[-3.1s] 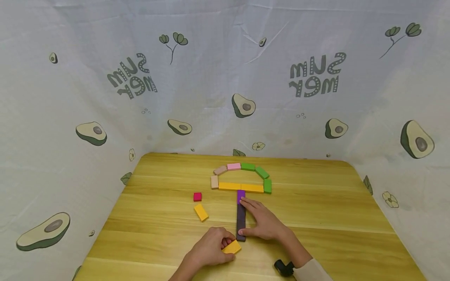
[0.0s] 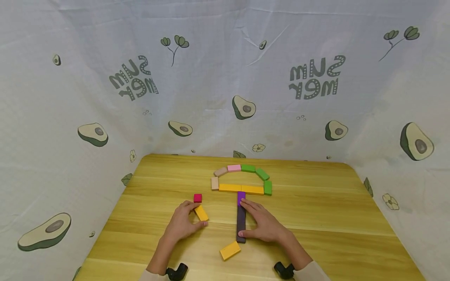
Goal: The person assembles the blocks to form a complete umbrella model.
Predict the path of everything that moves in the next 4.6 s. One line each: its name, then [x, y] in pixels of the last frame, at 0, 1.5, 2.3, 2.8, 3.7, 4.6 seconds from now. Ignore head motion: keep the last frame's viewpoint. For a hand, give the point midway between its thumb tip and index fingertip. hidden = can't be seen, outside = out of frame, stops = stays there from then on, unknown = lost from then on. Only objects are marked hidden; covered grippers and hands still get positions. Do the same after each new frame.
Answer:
yellow rectangular block: [201, 213] [212, 237] [213, 240] [213, 240] [213, 240] [215, 243]
left hand: [212, 216] [223, 242] [224, 245] [225, 245] [224, 241] [207, 201]

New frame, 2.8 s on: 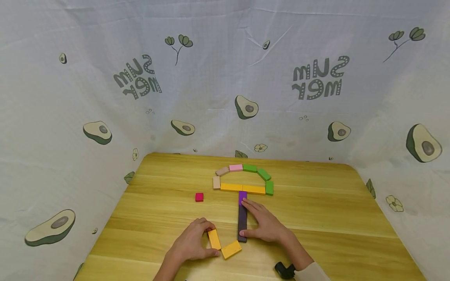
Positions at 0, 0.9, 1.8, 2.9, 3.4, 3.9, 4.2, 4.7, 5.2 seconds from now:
small red cube: [199, 197] [199, 197] [199, 197] [201, 202] [208, 212] [212, 221] [213, 224] [213, 226] hidden
left hand: [226, 244] [225, 240] [208, 200] [209, 203] [216, 214] [220, 223] stops

